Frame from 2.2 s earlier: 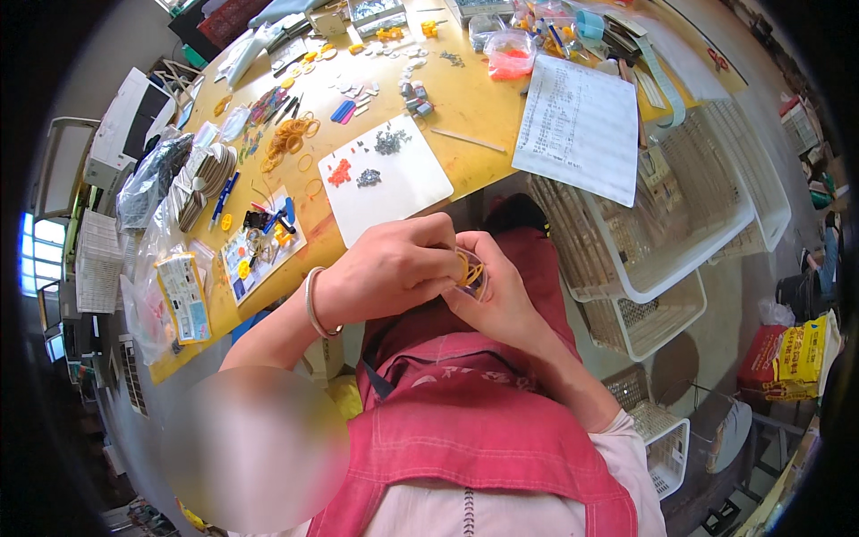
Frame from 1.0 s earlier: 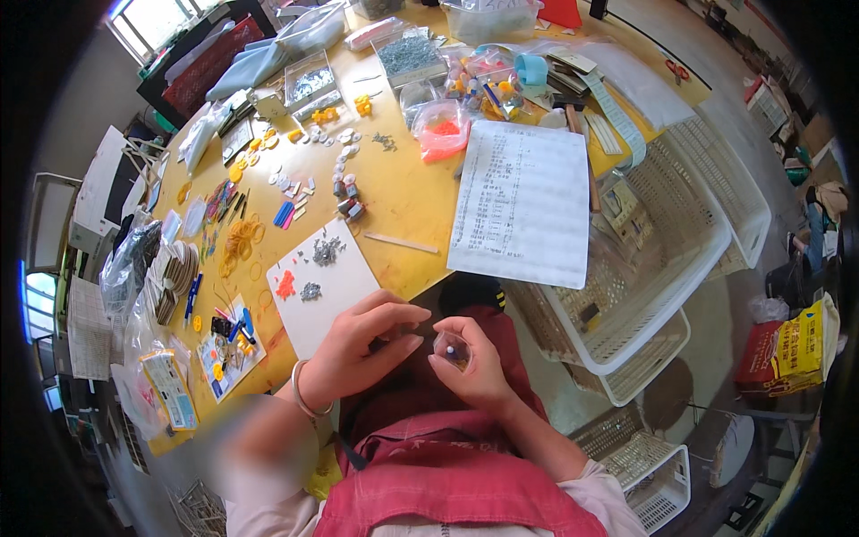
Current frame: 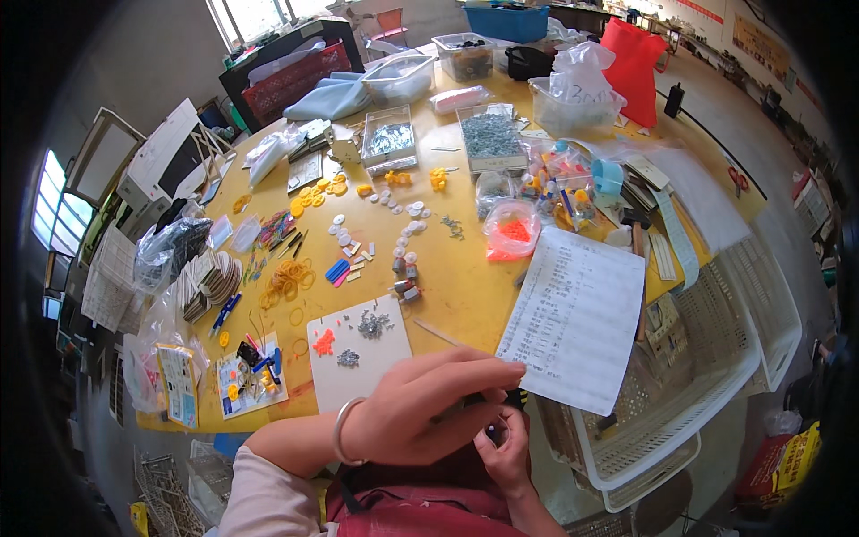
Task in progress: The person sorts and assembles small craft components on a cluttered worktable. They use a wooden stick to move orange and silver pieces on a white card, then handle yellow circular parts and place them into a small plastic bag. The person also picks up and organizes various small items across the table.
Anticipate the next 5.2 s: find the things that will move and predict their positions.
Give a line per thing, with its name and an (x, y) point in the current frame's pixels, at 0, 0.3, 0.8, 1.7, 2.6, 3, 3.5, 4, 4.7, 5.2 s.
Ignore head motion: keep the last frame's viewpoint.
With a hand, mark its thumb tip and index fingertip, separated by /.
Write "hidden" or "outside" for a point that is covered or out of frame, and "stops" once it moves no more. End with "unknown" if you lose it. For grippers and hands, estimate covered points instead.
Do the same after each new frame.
small clear plastic bag of parts: (495, 431) (487, 430) (498, 426) (497, 428) (494, 426) (494, 427) (494, 428) (493, 427) (475, 463) (489, 484)
left hand: (486, 408)/(516, 373) (372, 331)/(365, 299) (435, 196)/(437, 182) (431, 179)/(437, 175) (389, 159)/(398, 157) (382, 186)/(398, 170) (387, 191)/(399, 186) (368, 162)/(378, 151) (320, 382)/(320, 361) (461, 484)/(471, 472)
right hand: (474, 431)/(490, 408) (469, 433)/(485, 410) (477, 424)/(490, 407) (478, 422)/(487, 414) (474, 423)/(483, 412) (473, 424)/(483, 413) (473, 424)/(483, 413) (473, 424)/(484, 408) (495, 452)/(493, 423) (519, 482)/(502, 437)

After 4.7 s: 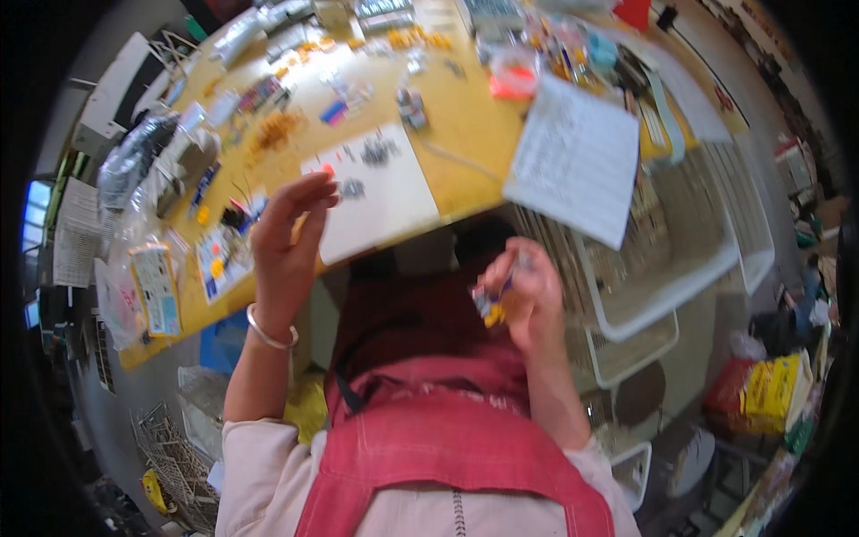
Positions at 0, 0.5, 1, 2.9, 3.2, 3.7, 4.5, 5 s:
small clear plastic bag of parts: (497, 294) (519, 310) (496, 313) (497, 284) (519, 298) (499, 304) (491, 297) (491, 295)
left hand: (327, 208)/(329, 181) (487, 316)/(493, 306) (474, 317)/(480, 305) (458, 280)/(469, 275) (482, 315)/(491, 301) (462, 320)/(465, 304) (542, 146)/(547, 117) (540, 146)/(548, 120)
right hand: (518, 276)/(511, 248) (558, 295)/(532, 249) (501, 304)/(499, 261) (499, 270)/(495, 244) (551, 277)/(516, 248) (529, 284)/(499, 259) (503, 279)/(484, 266) (511, 274)/(485, 262)

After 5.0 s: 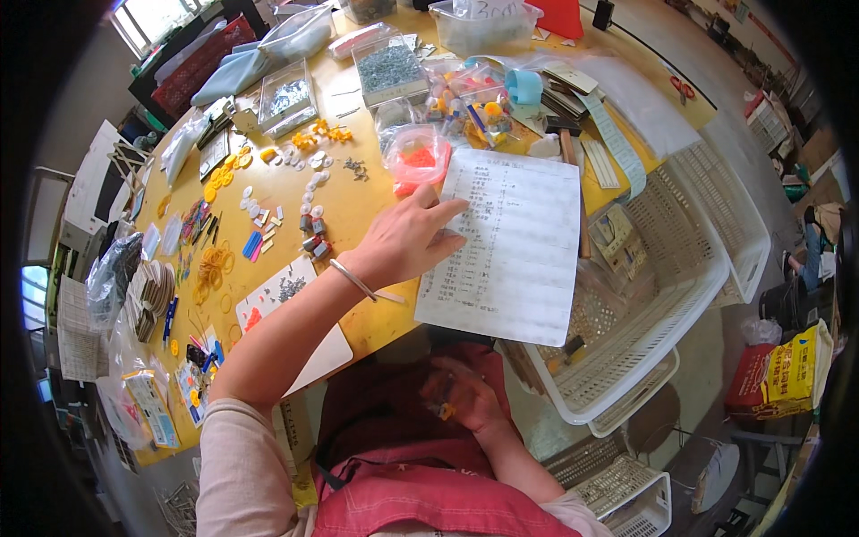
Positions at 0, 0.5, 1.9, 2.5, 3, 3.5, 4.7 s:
yellow plastic wheel: hidden hidden (254, 156) (233, 144) hidden hidden hidden
left hand: (457, 242)/(463, 206) (451, 248)/(458, 216) (252, 156)/(244, 155) (233, 143)/(235, 147) (277, 155)/(274, 158) (284, 165)/(275, 165) (273, 163)/(269, 165)
right hand: (462, 371)/(436, 361) (453, 384)/(436, 363) (446, 368)/(452, 341) (447, 368)/(443, 350) (454, 367)/(430, 360) stops

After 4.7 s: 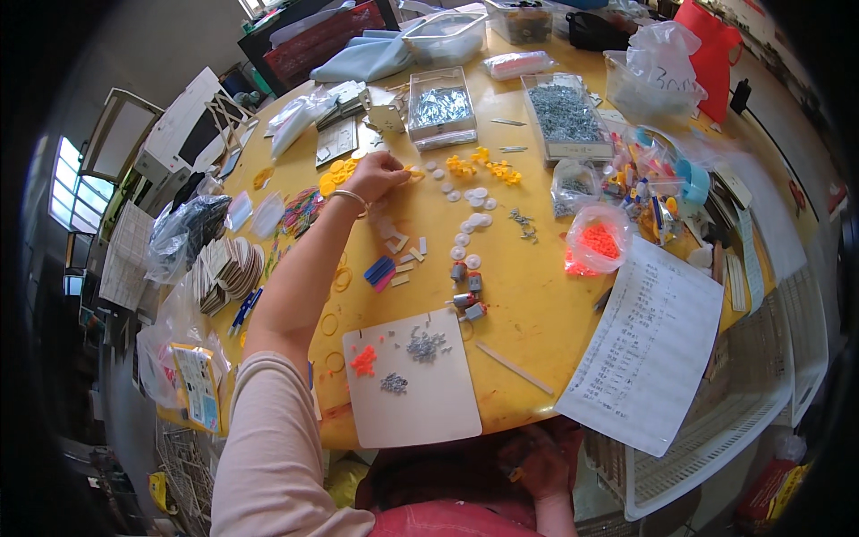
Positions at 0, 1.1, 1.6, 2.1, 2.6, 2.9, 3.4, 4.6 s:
yellow plastic wheel: hidden (329, 207) (265, 247) (280, 380) (345, 441) (351, 453) (350, 466) (366, 472)
yellow plastic wheel: hidden (336, 193) (273, 221) (280, 358) (340, 426) (347, 438) (345, 445) (360, 453)
small yellow perforated bracket: (415, 173) hidden (271, 207) (279, 335) (341, 410) (352, 427) (348, 430) (366, 441)
left hand: (408, 173)/(401, 174) (336, 177)/(344, 176) (246, 220)/(269, 204) (260, 338)/(275, 326) (332, 408)/(339, 393) (336, 419)/(349, 406) (305, 415)/(354, 406) (335, 421)/(364, 421)

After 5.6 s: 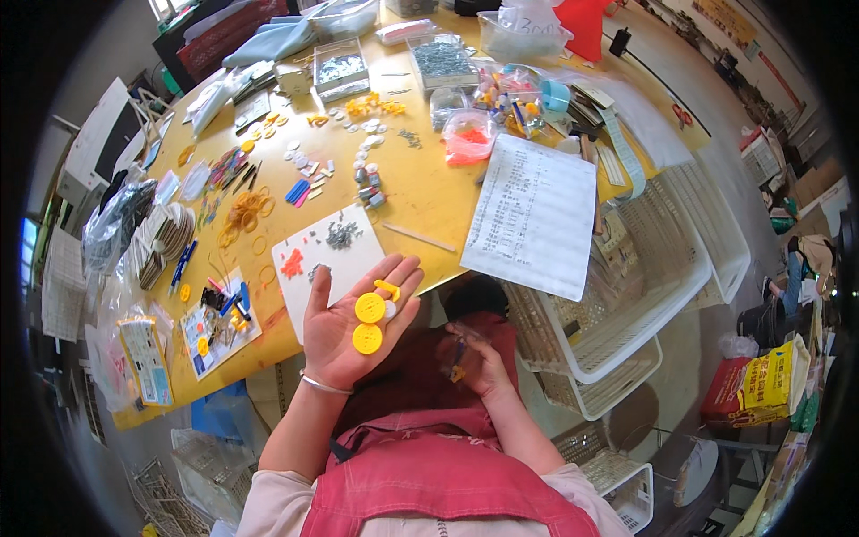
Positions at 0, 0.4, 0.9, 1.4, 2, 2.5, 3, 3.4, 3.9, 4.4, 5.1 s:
small clear plastic bag of parts: (456, 358) (464, 359) (460, 356) (459, 355) (459, 356) (459, 355) (459, 354) (474, 349) (471, 358) (458, 361) (452, 357)
yellow plastic wheel: (368, 338) (441, 285) (459, 270) (462, 270) (462, 273) (465, 273) (462, 280) (445, 323) (459, 350) (448, 352) hidden
yellow plastic wheel: (370, 307) (447, 256) (466, 243) (464, 243) (464, 248) (466, 251) (462, 263) (445, 303) (454, 323) (440, 333) hidden
small yellow perforated bracket: (388, 289) (467, 236) (479, 226) (484, 226) (480, 232) (484, 231) (477, 243) (465, 266) (451, 293) (436, 319) hidden
small white plastic gear: (389, 309) (464, 259) (479, 246) (482, 246) (480, 250) (484, 248) (479, 260) hidden hidden hidden (442, 349)
left hand: (322, 265)/(399, 256) (412, 215)/(475, 210) (467, 224)/(484, 203) (465, 227)/(486, 200) (465, 223)/(487, 204) (469, 236)/(488, 204) (461, 230)/(484, 218) (449, 256)/(446, 278) (448, 285)/(458, 312) (423, 292)/(443, 319) (412, 317)/(452, 336)
right hand: (470, 338)/(451, 327) (482, 337)/(453, 326) (483, 332)/(453, 323) (480, 332)/(451, 323) (482, 333)/(451, 324) (481, 334)/(452, 326) (480, 335)/(451, 325) (461, 351)/(453, 325) (452, 352)/(468, 327) (443, 354)/(458, 335) (436, 354)/(456, 334)

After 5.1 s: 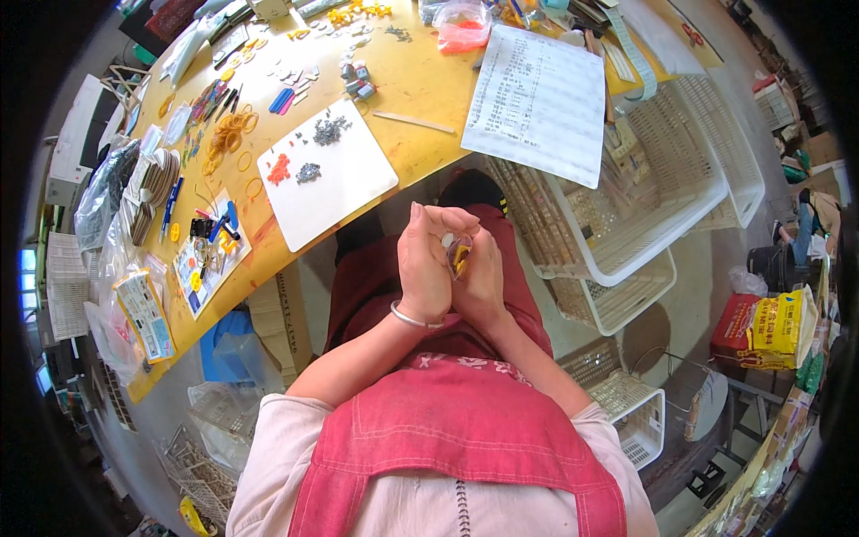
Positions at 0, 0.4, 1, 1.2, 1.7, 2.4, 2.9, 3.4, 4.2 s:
small clear plastic bag of parts: (459, 255) (459, 260) (493, 247) (494, 247) (476, 251) (484, 251) (470, 267) (469, 252) (478, 246)
short pink plastic tube: (287, 106) (287, 106) (287, 106) (287, 106) (287, 106) (263, 100) hidden hidden hidden
left hand: (411, 206)/(457, 225) (413, 218)/(465, 226) (229, 141)/(229, 134) (253, 124)/(252, 122) (278, 109)/(271, 110) (256, 109)/(256, 107) (452, 260)/(455, 250) (454, 279)/(472, 271) (480, 268)/(483, 256)
right hand: (442, 253)/(462, 229) (441, 258)/(462, 238) (471, 249)/(489, 227) (470, 247)/(488, 224) (455, 252)/(473, 229) (460, 252)/(477, 228) (447, 265)/(459, 240) (445, 264)/(458, 239) (454, 261)/(464, 234)

